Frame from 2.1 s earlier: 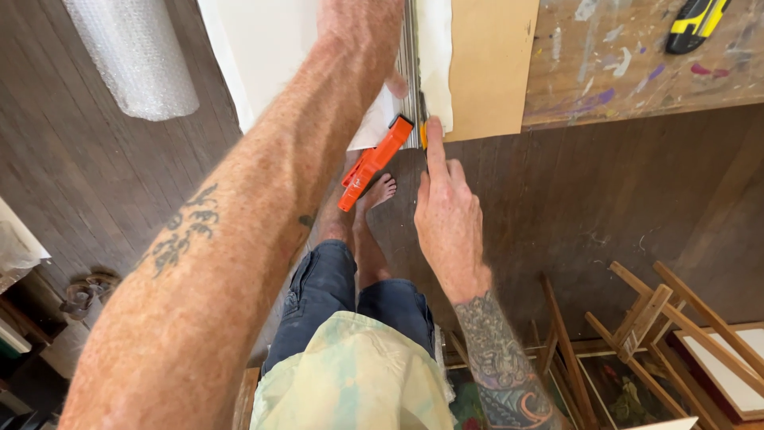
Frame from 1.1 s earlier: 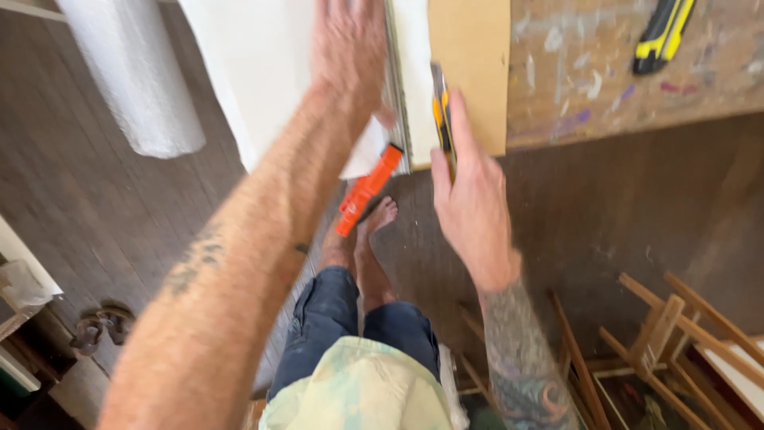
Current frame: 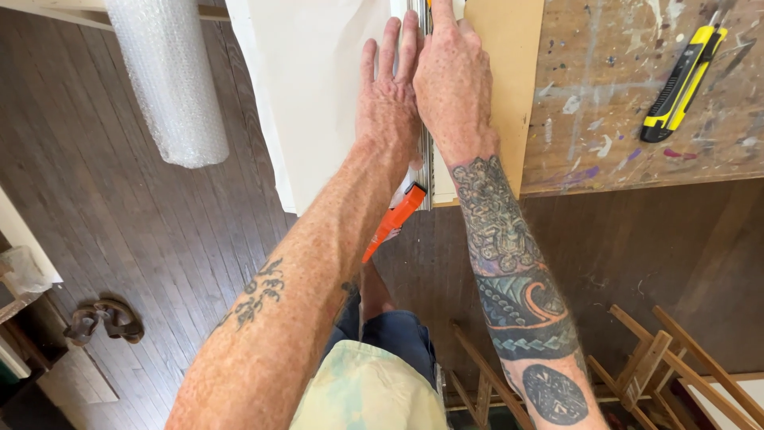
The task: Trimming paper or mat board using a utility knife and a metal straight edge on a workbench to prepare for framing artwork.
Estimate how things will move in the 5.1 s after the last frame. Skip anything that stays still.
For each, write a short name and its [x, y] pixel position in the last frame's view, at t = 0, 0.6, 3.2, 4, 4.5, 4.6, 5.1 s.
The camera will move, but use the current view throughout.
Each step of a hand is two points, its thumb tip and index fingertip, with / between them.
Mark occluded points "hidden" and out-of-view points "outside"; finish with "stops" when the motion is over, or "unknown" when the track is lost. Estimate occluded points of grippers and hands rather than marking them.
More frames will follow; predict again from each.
orange and black utility knife: [430, 5] [431, 66] [449, 246] [448, 21] [436, 4] [433, 11] [434, 28]
left hand: [408, 166]/[428, 35] [411, 170]/[423, 39] [428, 179]/[422, 61] [410, 170]/[432, 35] stops
right hand: [430, 39]/outside [440, 107]/[443, 43] [451, 278]/[452, 236] [448, 44]/outside [432, 39]/outside [433, 40]/outside [435, 66]/[442, 7]

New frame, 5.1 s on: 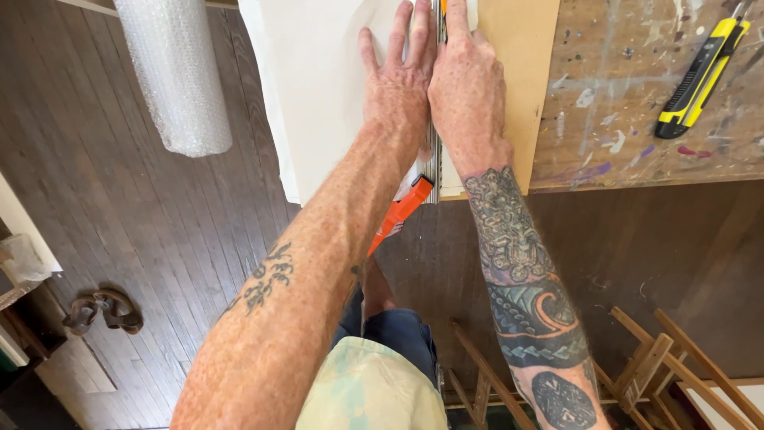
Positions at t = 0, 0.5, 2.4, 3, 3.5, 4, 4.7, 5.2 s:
orange and black utility knife: [444, 8] [444, 54] [481, 231] outside [442, 6] [440, 19] [445, 119] [449, 216]
right hand: [444, 49]/outside [448, 99]/[457, 31] [472, 253]/[492, 204] [448, 21]/outside [447, 29]/outside [449, 38]/[445, 4] [448, 159]/[458, 101] [450, 249]/[455, 199]

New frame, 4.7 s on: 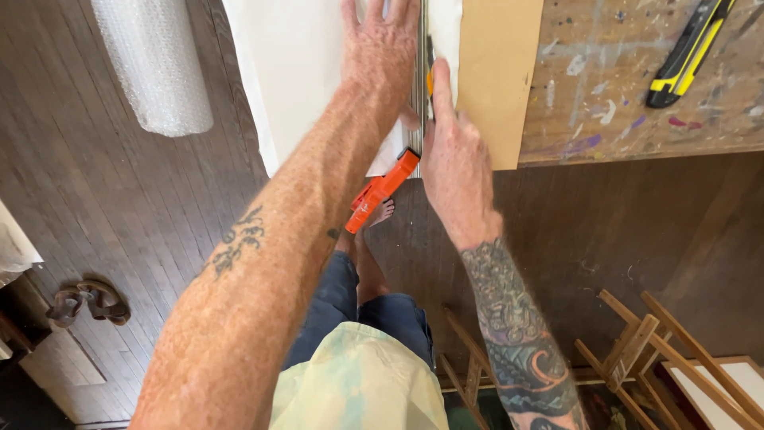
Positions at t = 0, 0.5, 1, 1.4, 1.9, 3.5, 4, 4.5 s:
orange and black utility knife: [431, 85] [436, 188] [448, 229] outside outside [430, 127] [435, 204] [484, 193]
right hand: [434, 128]/[444, 64] [437, 223]/[441, 171] [445, 249]/[458, 198] [444, 8]/outside outside [432, 167]/[440, 109] [436, 240]/[442, 195] [465, 227]/[490, 172]

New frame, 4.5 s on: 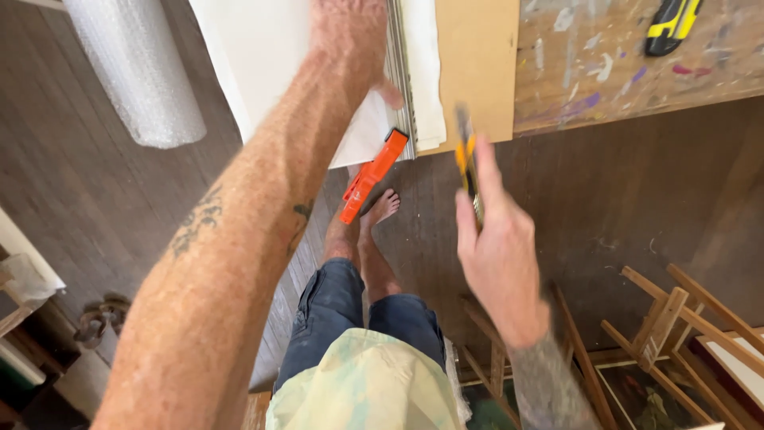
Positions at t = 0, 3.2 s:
orange and black utility knife: [467, 165] [422, 198]
right hand: [451, 203]/[470, 142] [428, 233]/[431, 178]

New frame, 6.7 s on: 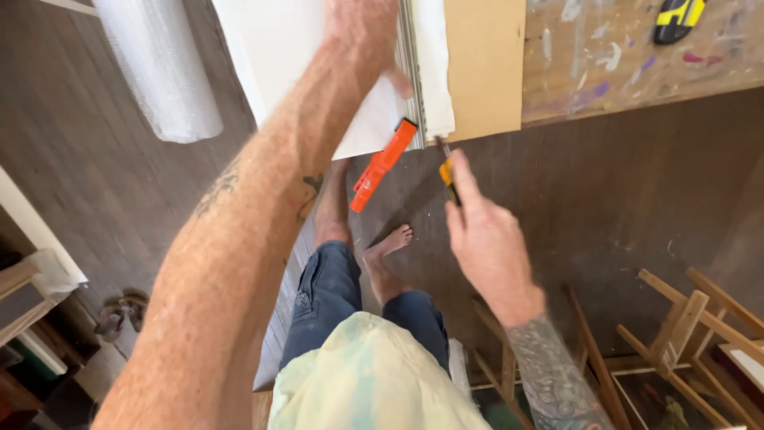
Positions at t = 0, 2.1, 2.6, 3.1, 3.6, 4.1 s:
orange and black utility knife: [449, 178] [410, 53] [427, 163] [449, 141] outside outside
right hand: [449, 202]/[453, 143] [419, 90]/[421, 24] [433, 197]/[429, 146] [449, 174]/[458, 113] outside outside

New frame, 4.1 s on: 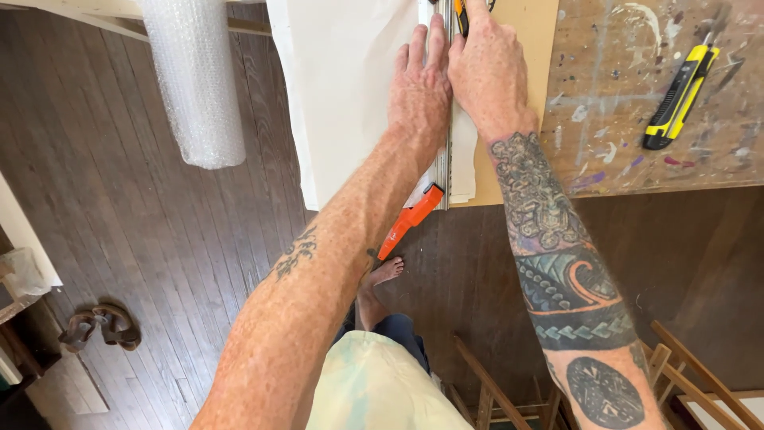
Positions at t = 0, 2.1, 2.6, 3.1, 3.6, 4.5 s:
orange and black utility knife: [461, 13] [464, 161] [462, 224] [495, 174] outside [462, 90]
right hand: [463, 38]/outside [472, 192]/[477, 146] [466, 258]/[469, 212] [490, 208]/[510, 151] [461, 21]/outside [472, 123]/[470, 74]

